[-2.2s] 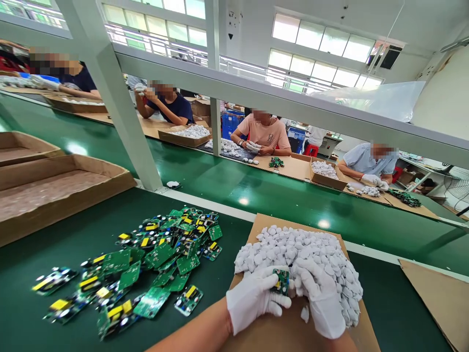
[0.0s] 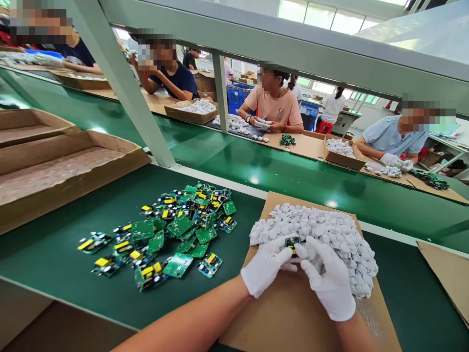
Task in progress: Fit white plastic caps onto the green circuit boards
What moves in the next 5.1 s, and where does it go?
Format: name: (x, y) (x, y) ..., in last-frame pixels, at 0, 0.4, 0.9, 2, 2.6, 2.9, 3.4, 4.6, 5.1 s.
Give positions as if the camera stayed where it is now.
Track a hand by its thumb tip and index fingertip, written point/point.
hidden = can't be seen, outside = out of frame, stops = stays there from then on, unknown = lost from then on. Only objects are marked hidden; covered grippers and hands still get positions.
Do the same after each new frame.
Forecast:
green circuit board: (292, 244) (294, 252) (298, 252) (297, 252) (297, 256) (295, 258) (297, 256) (295, 250) (297, 248)
left hand: (299, 249)/(306, 242) (308, 262)/(303, 264) (300, 251)/(303, 264) (301, 251)/(308, 267) (302, 258)/(305, 261) (300, 263)/(302, 262) (305, 268)/(309, 258) (304, 256)/(301, 266) (290, 240)/(305, 258)
right hand: (303, 258)/(300, 243) (299, 261)/(293, 255) (300, 257)/(303, 234) (297, 257)/(293, 237) (303, 252)/(292, 241) (301, 259)/(296, 237) stops

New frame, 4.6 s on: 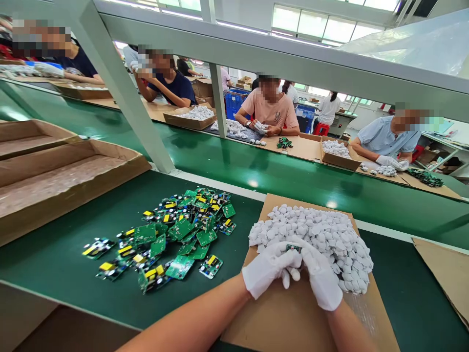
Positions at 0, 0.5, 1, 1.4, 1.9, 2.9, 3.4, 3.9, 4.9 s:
green circuit board: (293, 250) (293, 248) (295, 250) (298, 251) (298, 252) (227, 195) (196, 171) stops
green circuit board: hidden hidden hidden hidden hidden hidden hidden (245, 231) (274, 298)
left hand: (300, 253)/(297, 264) (286, 239)/(301, 256) (301, 252)/(307, 262) (297, 250)/(300, 258) (300, 251)/(299, 261) (265, 179)/(262, 175) (233, 236)/(236, 230) (249, 251)/(254, 234) (279, 310)/(280, 289)
right hand: (303, 248)/(291, 238) (302, 249)/(293, 235) (301, 250)/(289, 240) (292, 257)/(291, 235) (299, 254)/(293, 233) (294, 282)/(294, 254) (307, 264)/(304, 248) (343, 327)/(339, 305) (321, 244)/(319, 228)

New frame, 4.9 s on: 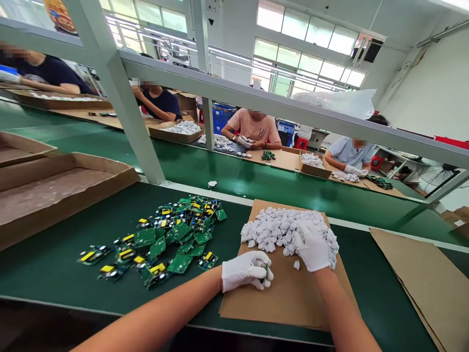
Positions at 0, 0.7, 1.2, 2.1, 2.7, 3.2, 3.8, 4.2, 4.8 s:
green circuit board: (264, 272) (281, 262) (282, 263) (283, 253) (277, 242) stops
white plastic cap: hidden (304, 236) (303, 240) (295, 244) (289, 247) (289, 244) (288, 245) (290, 247) (282, 243)
left hand: (268, 277)/(268, 267) (281, 263)/(286, 258) (283, 264)/(287, 258) (282, 247)/(287, 248) (277, 240)/(283, 240) (279, 243)/(284, 243) (278, 241)/(283, 240) (279, 242)/(283, 239) (282, 246)/(285, 238)
right hand: (299, 233)/(297, 221) (299, 231)/(298, 232) (302, 236)/(302, 229) (315, 255)/(310, 271) (291, 245)/(289, 242) (294, 244)/(293, 238) (291, 244)/(292, 242) (295, 244)/(295, 237) (285, 249)/(282, 244)

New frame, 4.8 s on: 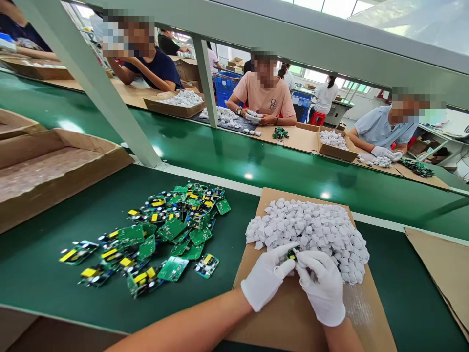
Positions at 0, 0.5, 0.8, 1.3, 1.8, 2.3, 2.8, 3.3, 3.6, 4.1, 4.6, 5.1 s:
green circuit board: (292, 255) (291, 252) (295, 254) (297, 254) (298, 260) (301, 272) (294, 266) (296, 258) (299, 255) (299, 259) (297, 253) (297, 252)
left hand: (299, 262)/(301, 245) (297, 255)/(300, 255) (302, 261)/(304, 264) (295, 253)/(303, 262) (305, 265)/(309, 272) (302, 267)/(308, 271) (296, 265)/(300, 267) (303, 264)/(308, 265) (303, 262)/(311, 261) (304, 264)/(310, 265) (302, 261)/(308, 260) (301, 258)/(305, 259)
right hand: (302, 261)/(298, 257) (299, 261)/(293, 255) (298, 268)/(289, 257) (294, 263)/(297, 241) (300, 262)/(293, 247) (312, 257)/(298, 247) (297, 266)/(293, 247) (300, 260)/(292, 243) (305, 259)/(296, 242) (303, 262)/(291, 247) (305, 260)/(296, 241) (304, 259)/(293, 243)

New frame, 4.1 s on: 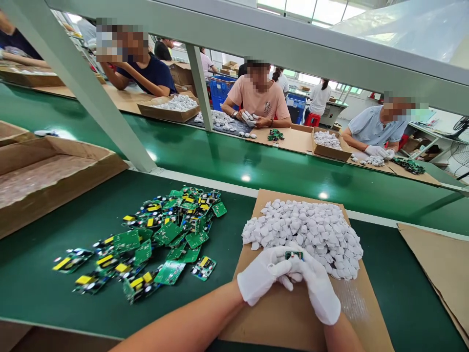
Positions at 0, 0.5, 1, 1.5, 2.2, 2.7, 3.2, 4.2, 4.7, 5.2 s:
green circuit board: (294, 256) (291, 251) (291, 249) (292, 250) (278, 226) (238, 173) (181, 171) stops
pile of green circuit boards: (152, 241) (152, 241) (152, 241) (152, 241) (152, 241) (152, 241) (137, 251) (174, 241) stops
left hand: (298, 261)/(304, 262) (296, 258)/(303, 257) (295, 255)/(300, 256) (297, 257)/(303, 256) (286, 226)/(290, 217) (243, 173)/(241, 169) (220, 209)/(224, 198) (143, 225)/(143, 214) unknown
right hand: (298, 259)/(286, 245) (299, 257)/(291, 240) (299, 256)/(289, 242) (299, 253)/(289, 241) (305, 259)/(305, 238) (292, 266)/(288, 249) (283, 272)/(277, 257) unknown

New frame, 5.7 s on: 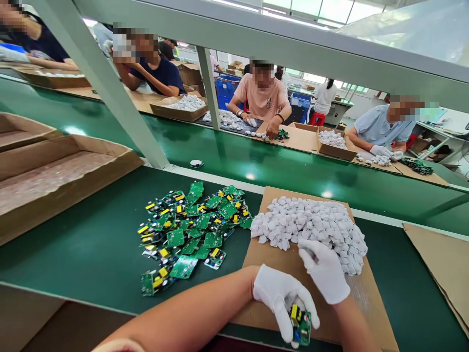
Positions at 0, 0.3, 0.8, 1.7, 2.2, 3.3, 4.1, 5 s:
green circuit board: (300, 325) (301, 321) (300, 313) (298, 308) (290, 279) (289, 259) (288, 262) (297, 261)
white plastic cap: hidden hidden (297, 236) (304, 257) (309, 264) (307, 261) (328, 256) (313, 264)
left hand: (276, 348)/(315, 334) (286, 343)/(318, 330) (280, 340)/(320, 322) (291, 330)/(318, 318) (308, 265)/(308, 270) (306, 266)/(300, 263) (301, 267)/(304, 253) (303, 257)/(303, 252)
right hand: (303, 249)/(299, 242) (287, 250)/(287, 238) (287, 236)/(289, 242) (308, 251)/(314, 262) (313, 274)/(321, 273) (321, 252)/(318, 246) (343, 240)/(327, 234) (328, 249)/(316, 250)

